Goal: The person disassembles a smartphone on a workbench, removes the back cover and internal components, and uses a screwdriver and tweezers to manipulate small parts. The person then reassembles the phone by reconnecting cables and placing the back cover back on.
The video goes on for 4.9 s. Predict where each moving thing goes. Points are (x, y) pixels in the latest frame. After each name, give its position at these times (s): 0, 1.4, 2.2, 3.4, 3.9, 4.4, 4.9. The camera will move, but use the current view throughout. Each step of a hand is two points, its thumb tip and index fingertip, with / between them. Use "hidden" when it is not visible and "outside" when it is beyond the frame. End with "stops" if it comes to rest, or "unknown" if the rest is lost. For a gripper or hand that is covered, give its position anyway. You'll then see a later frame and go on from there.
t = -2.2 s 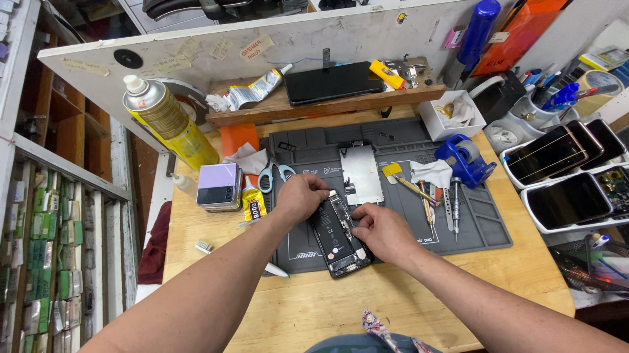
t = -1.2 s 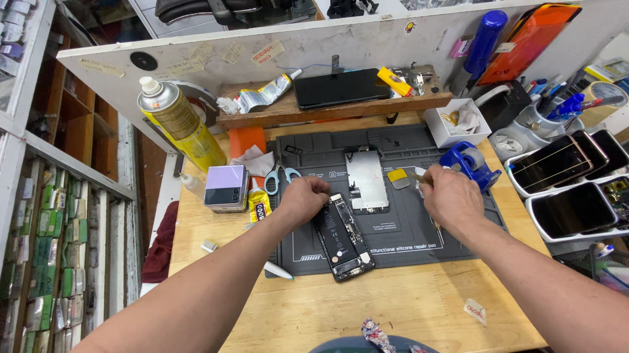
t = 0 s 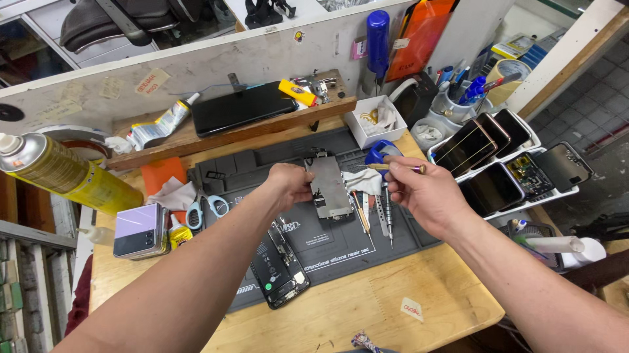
opened black smartphone body: (277, 265) (299, 254) (301, 255) (300, 254) (298, 232) (295, 225) (298, 227)
phone screen panel with silver backing: (329, 186) (254, 202) stops
gold precision screwdriver: (395, 168) (301, 195) (296, 198) hidden (293, 189) (294, 183) (295, 176)
left hand: (314, 172)/(313, 172) (281, 213)/(280, 206) (287, 214)/(284, 209) (283, 217)/(281, 212) (285, 196)/(281, 191) (283, 180)/(287, 176) (287, 195)/(286, 188)
right hand: (397, 167)/(387, 162) (301, 196)/(300, 178) (298, 198)/(294, 181) (285, 200)/(291, 194) (295, 181)/(298, 173) (296, 177)/(297, 167) (295, 172)/(290, 162)

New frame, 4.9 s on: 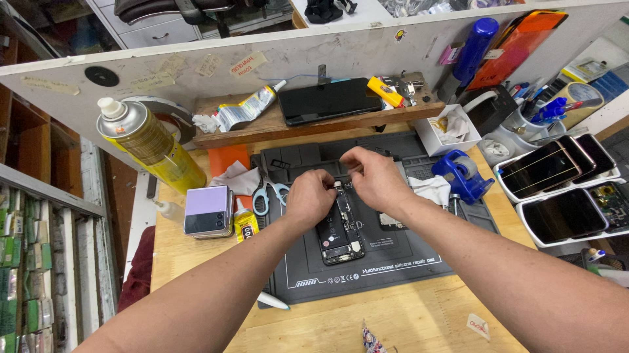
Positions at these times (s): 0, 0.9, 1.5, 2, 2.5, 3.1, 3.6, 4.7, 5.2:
opened black smartphone body: (337, 226) (334, 230) (327, 231) (333, 226) (338, 224) (341, 221) (342, 222) (345, 221) (349, 221)
gold precision screwdriver: (352, 175) (367, 173) (401, 177) (375, 176) (356, 173) (348, 173) (346, 169) (340, 169) hidden
left hand: (332, 192)/(331, 185) (337, 184)/(336, 182) (337, 172)/(340, 165) (317, 190)/(313, 177) (316, 194)/(316, 182) (320, 196)/(318, 181) (322, 195)/(319, 181) (320, 195)/(325, 179) (324, 195)/(334, 178)
right hand: (350, 170)/(344, 160) (366, 172)/(367, 157) (401, 173)/(403, 166) (374, 172)/(375, 162) (352, 172)/(351, 162) (350, 167)/(349, 156) (347, 164)/(345, 152) (345, 161)/(337, 146) (350, 163)/(344, 148)

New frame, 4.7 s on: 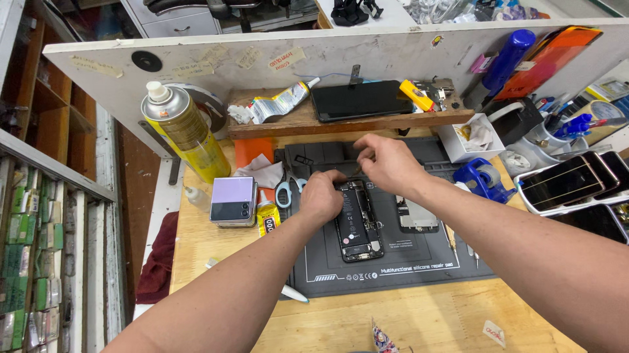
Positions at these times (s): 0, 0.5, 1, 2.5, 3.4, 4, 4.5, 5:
opened black smartphone body: (358, 222) (361, 222) (360, 221) (351, 222) (349, 221) (352, 225) (346, 227) (346, 227)
gold precision screwdriver: (359, 170) hidden hidden hidden hidden (378, 171) (415, 190) (402, 240)
left hand: (335, 194)/(341, 178) (339, 194)/(350, 179) (341, 194)/(350, 179) (331, 195)/(341, 180) (332, 195)/(336, 178) (350, 186)/(345, 177) (353, 170)/(355, 168) (336, 166)/(341, 163)
right hand: (364, 162)/(357, 147) (369, 164)/(363, 149) (367, 166)/(361, 150) (341, 165)/(341, 158) (352, 167)/(345, 159) (381, 170)/(379, 155) (421, 181)/(419, 180) (399, 241)/(401, 237)

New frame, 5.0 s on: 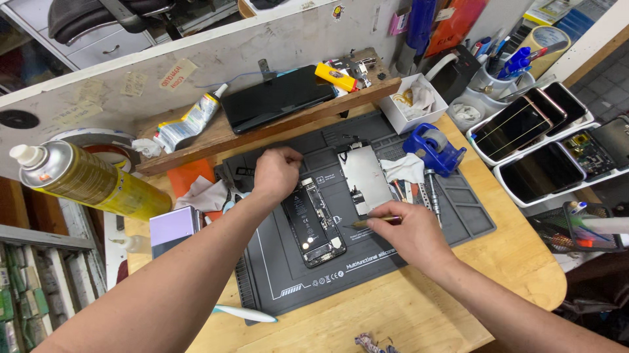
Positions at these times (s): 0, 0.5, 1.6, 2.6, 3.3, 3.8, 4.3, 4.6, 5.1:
gold precision screwdriver: (374, 222) (383, 235) stops
curved metal tweezers: (408, 192) (408, 192) (336, 178) (325, 190) (325, 183) (329, 186) (331, 189) (345, 214) (347, 215)
left hand: (295, 162)/(300, 157) (294, 181)/(293, 175) (291, 181)/(293, 175) (304, 185)/(304, 176) (310, 184)/(308, 174) (309, 180)/(308, 176) (299, 168)/(301, 170) (301, 154)/(302, 155) (295, 160)/(292, 160)
right hand: (371, 224)/(373, 219) (411, 197)/(421, 192) (341, 187)/(339, 186) (331, 192)/(332, 188) (332, 185)/(333, 183) (335, 188)/(337, 186) (337, 193)/(339, 191) (351, 220)/(356, 215) (351, 226)/(361, 225)

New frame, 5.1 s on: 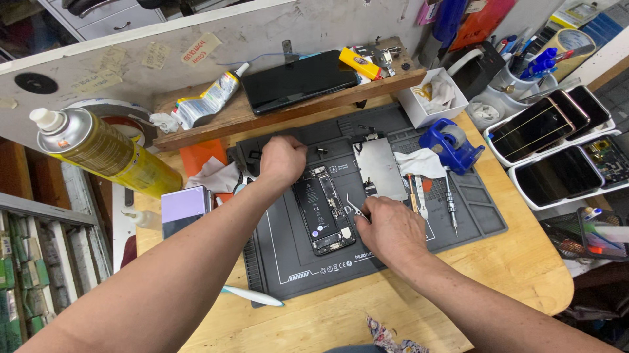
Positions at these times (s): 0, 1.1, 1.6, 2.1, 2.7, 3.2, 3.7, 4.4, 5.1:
curved metal tweezers: (355, 207) (360, 228) stops
left hand: (305, 148)/(302, 149) (318, 172)/(315, 167) (322, 180)/(319, 168) (323, 178)/(320, 169) (318, 172)/(318, 166) (320, 173)/(319, 166) (321, 173)/(319, 167) (318, 172)/(316, 166) (293, 196)/(291, 196)
right hand: (358, 218)/(368, 218) (329, 181)/(326, 170) (335, 176)/(327, 167) (335, 170)/(333, 158) (334, 170)/(341, 139) (331, 169)/(338, 148) (358, 220)/(367, 207) (399, 195)/(403, 190) (350, 208)/(353, 203)

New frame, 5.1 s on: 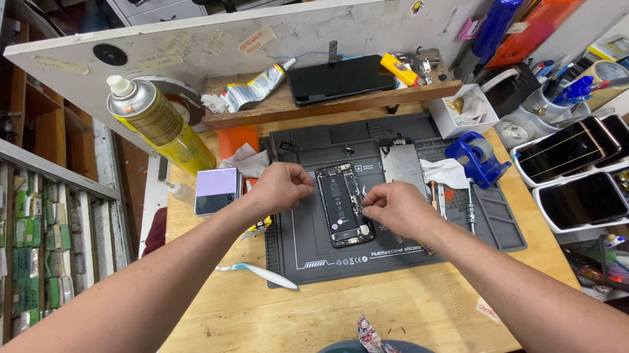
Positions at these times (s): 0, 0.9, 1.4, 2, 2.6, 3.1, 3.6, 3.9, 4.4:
flat metal pry tool: (441, 200) (441, 200) (436, 175) (464, 173) (471, 167) (395, 156) (378, 164) (379, 169) (376, 172)
orange plastic pick: (449, 194) (425, 186) (413, 181) (430, 193) (450, 205) stops
left hand: (313, 191)/(310, 192) (330, 172)/(331, 164) (339, 171)/(339, 163) (340, 173)/(339, 164) (339, 172)/(338, 164) (341, 171)/(339, 163) stops
right hand: (367, 211)/(370, 206) (433, 205)/(441, 197) (430, 187)/(440, 191) (453, 198)/(465, 197) (467, 182)/(474, 187) (382, 156)/(376, 163) (369, 163)/(366, 161) (367, 168)/(365, 165) (366, 171)/(364, 165)

